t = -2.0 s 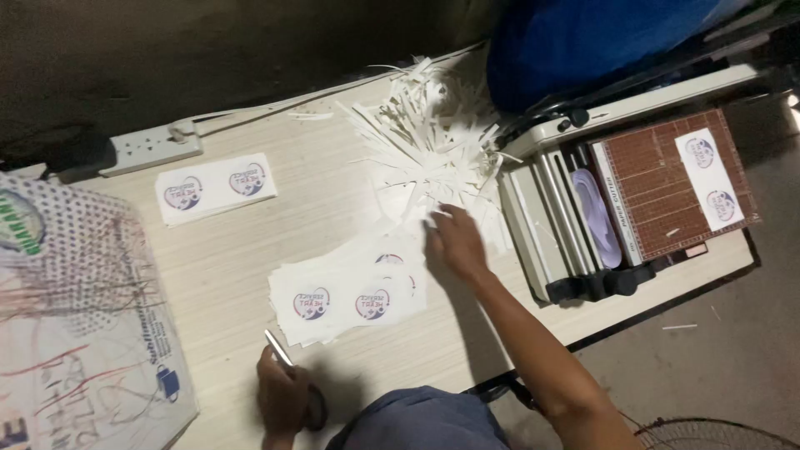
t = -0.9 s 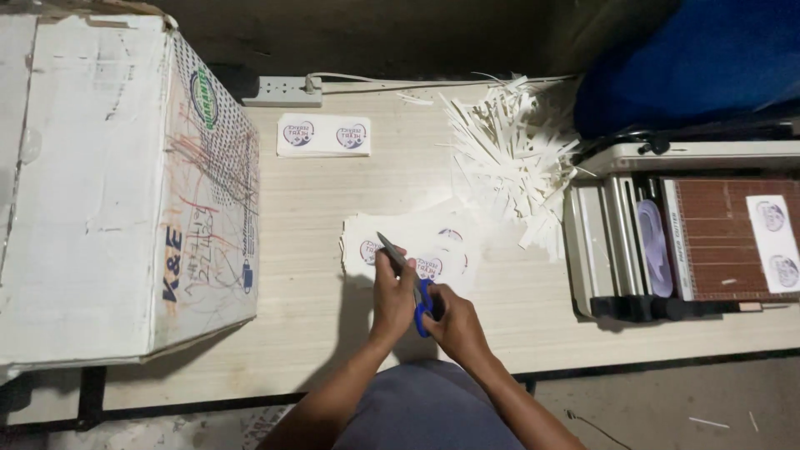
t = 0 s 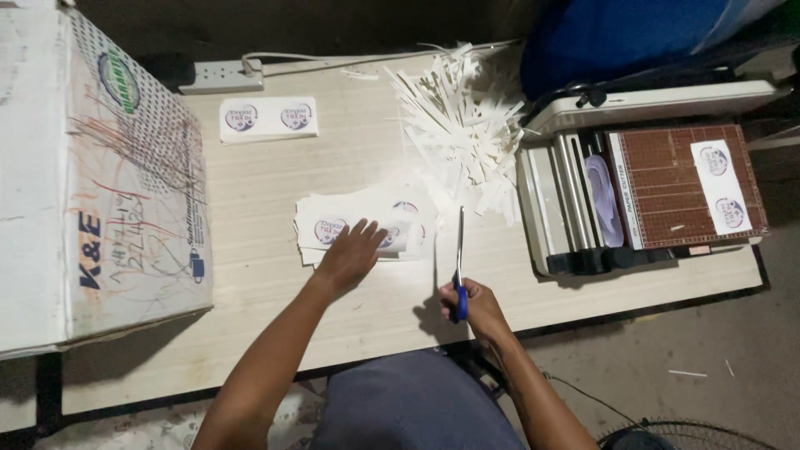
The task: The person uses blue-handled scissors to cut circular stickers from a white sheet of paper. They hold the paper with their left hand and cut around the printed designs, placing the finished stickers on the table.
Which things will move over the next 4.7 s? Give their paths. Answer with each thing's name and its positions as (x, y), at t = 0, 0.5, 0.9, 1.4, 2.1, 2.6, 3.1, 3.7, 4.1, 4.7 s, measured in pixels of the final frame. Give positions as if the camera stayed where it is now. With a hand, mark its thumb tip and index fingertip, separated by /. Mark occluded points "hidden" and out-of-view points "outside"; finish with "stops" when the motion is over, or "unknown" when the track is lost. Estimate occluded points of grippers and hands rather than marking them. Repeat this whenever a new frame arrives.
blue-handled scissors: (459, 275) (443, 222) (453, 205) (435, 211) (413, 244) (415, 224) (417, 214) (419, 207) (424, 205) (445, 177)
white sheet with two round logos: (359, 235) (376, 234) (371, 245) (354, 230) (331, 196) (331, 176) (342, 179) (346, 187) (352, 181) (386, 182)
left hand: (375, 255)/(382, 232) (383, 239)/(400, 228) (359, 262)/(356, 255) (391, 227)/(387, 215) (380, 185)/(376, 181) (384, 165)/(378, 165) (393, 174)/(390, 178) (400, 182)/(398, 183) (407, 179)/(403, 180) (400, 202)/(403, 186)
right hand: (441, 290)/(443, 293) (424, 232)/(425, 241) (425, 234)/(428, 229) (407, 239)/(418, 238) (394, 274)/(402, 268) (394, 246)/(406, 255) (398, 238)/(407, 245) (400, 231)/(410, 239) (406, 226)/(413, 234) (421, 204)/(429, 205)

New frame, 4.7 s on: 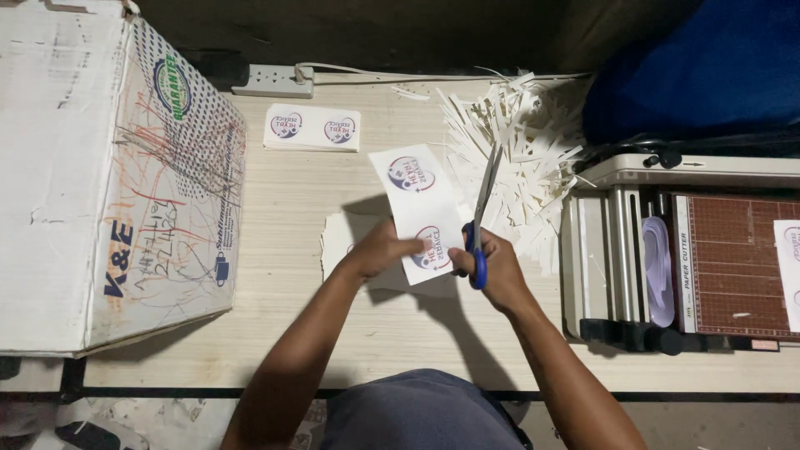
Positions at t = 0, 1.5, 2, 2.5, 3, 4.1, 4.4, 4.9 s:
blue-handled scissors: (479, 225) (432, 268) (432, 264) (437, 258) (436, 258) (444, 254) (445, 253) (456, 242)
white sheet with two round logos: (418, 212) (390, 165) (387, 160) (400, 182) (398, 186) (406, 203) (407, 204) (421, 222)
left hand: (427, 246)/(433, 226) (402, 209)/(400, 195) (406, 213)/(399, 197) (411, 230)/(408, 215) (408, 225)/(383, 175) (410, 236)/(407, 184) (411, 237)/(409, 184) (424, 255)/(424, 201)
right hand: (449, 251)/(457, 251) (412, 292)/(419, 296) (411, 291)/(419, 295) (415, 283)/(421, 286) (414, 281)/(425, 292) (421, 279)/(420, 281) (425, 284)/(422, 278) (429, 269)/(424, 253)

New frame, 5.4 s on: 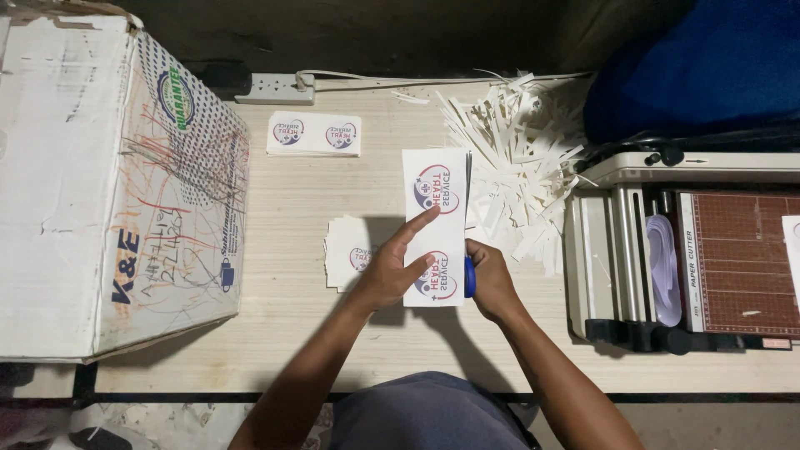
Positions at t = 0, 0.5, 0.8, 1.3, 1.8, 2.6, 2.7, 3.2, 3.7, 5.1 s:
blue-handled scissors: (469, 240) (475, 240) (513, 214) (515, 218) (479, 229) (442, 264) (442, 264) (452, 253) (453, 252) (437, 271)
white sheet with two round logos: (434, 229) (442, 232) (434, 260) (421, 234) (380, 226) (363, 203) (363, 203) (381, 214) (384, 210) (402, 152)
left hand: (435, 261)/(438, 209) (442, 260)/(446, 211) (425, 273)/(447, 244) (359, 212)/(400, 192) (432, 234)/(430, 239) (416, 206)/(414, 204) (417, 206)/(417, 204) (432, 223)/(428, 223) (435, 223)/(429, 230) (415, 209)/(407, 199)
right hand: (444, 262)/(439, 249) (452, 260)/(446, 252) (494, 221)/(476, 225) (482, 230)/(485, 232) (447, 249)/(451, 255) (422, 289)/(428, 295) (421, 287)/(429, 296) (428, 277)/(434, 283) (428, 276)/(439, 283) (416, 297)/(422, 294)

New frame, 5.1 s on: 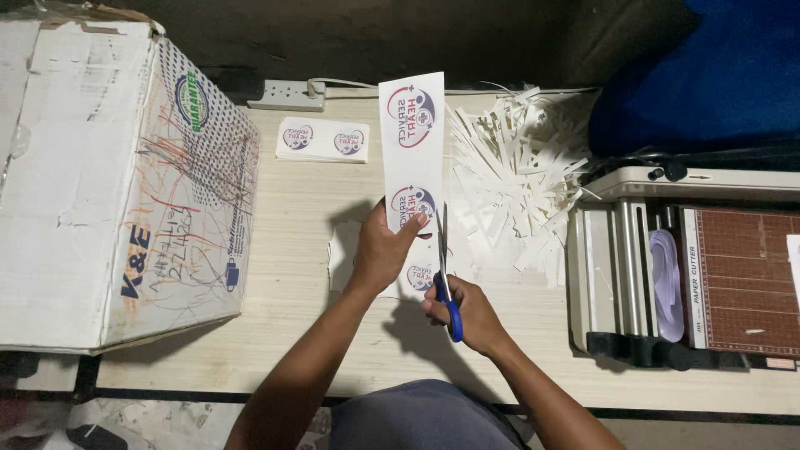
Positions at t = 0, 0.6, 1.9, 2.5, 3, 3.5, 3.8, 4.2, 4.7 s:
blue-handled scissors: (444, 278) (445, 274) (457, 263) (468, 256) (475, 250) (487, 244) (489, 242) (514, 226) (522, 231)
white sheet with two round logos: (414, 160) (414, 160) (429, 188) (440, 211) (447, 215) (460, 221) (463, 220) (462, 238) (441, 238)
left hand: (424, 216)/(417, 206) (427, 215)/(421, 203) (439, 240)/(435, 229) (446, 261)/(443, 242) (451, 265)/(450, 249) (460, 276)/(460, 254) (462, 274)/(462, 252) (457, 291)/(455, 258) (390, 245)/(391, 244)
right hand: (423, 303)/(428, 300) (424, 295)/(434, 306) (431, 286)/(440, 297) (441, 273)/(440, 280) (447, 266)/(447, 267) (457, 256)/(452, 252) (461, 256)/(457, 253) (488, 241)/(490, 247) (491, 251)/(495, 250)

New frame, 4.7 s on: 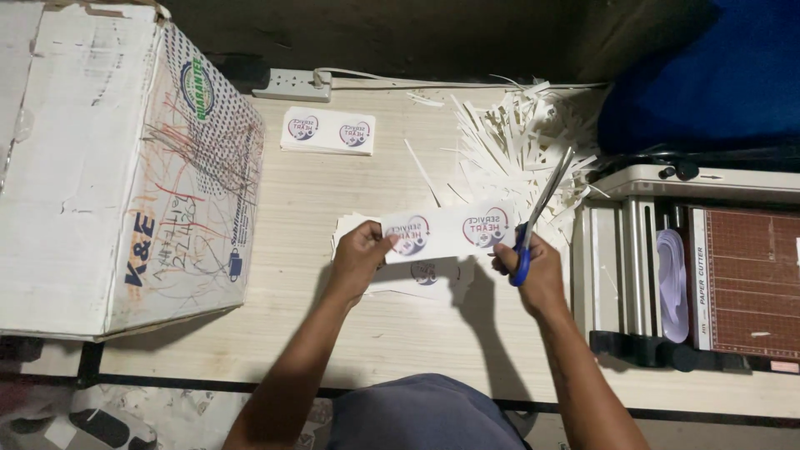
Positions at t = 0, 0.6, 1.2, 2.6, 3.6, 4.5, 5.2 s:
blue-handled scissors: (529, 228) (506, 239) (498, 253) (468, 242) (499, 241) (456, 260) (477, 229)
white sheet with two round logos: (446, 233) (393, 200) (328, 132) (335, 129) stops
white sheet with two round logos: (398, 266) (398, 266) (398, 266) (404, 265) (405, 273) (402, 274) (413, 259)
left hand: (395, 240)/(395, 238) (350, 217)/(350, 212) (287, 141)/(286, 138) (427, 292)/(431, 258) (424, 301)/(433, 268) (414, 301)/(429, 275) (425, 286)/(429, 262)
right hand: (496, 246)/(500, 246) (480, 252)/(484, 252) (476, 267)/(479, 267) (467, 260)/(476, 249) (480, 258)/(487, 259) (468, 280)/(470, 261) (462, 236)/(461, 240)

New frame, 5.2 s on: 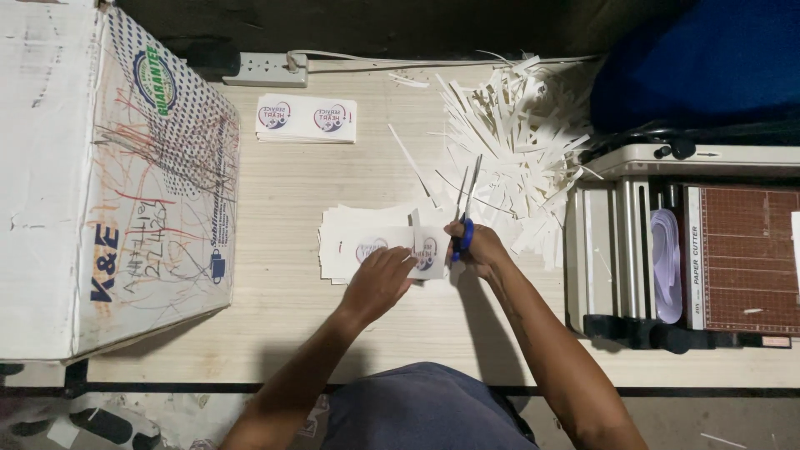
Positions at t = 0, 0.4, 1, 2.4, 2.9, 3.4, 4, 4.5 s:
blue-handled scissors: (464, 219) (484, 209) (474, 230) (484, 232) (481, 239) (481, 235) (480, 217) (464, 211)
white sheet with two round logos: (399, 252) (395, 229) (401, 238) (396, 200) (398, 200) (398, 201) (403, 207) (384, 226)
left hand: (411, 282)/(414, 257) (402, 239)/(406, 234) (412, 287)/(419, 244) (425, 229)/(430, 209) (442, 228)/(435, 209) (429, 222)/(432, 210) (372, 214)/(319, 199) (422, 241)/(419, 228)
right hand: (448, 227)/(448, 231) (466, 215)/(462, 220) (452, 243)/(456, 245) (465, 242)/(468, 245) (461, 248)/(464, 251) (462, 243)/(462, 249) (455, 232)/(461, 237) (439, 235)/(446, 235)

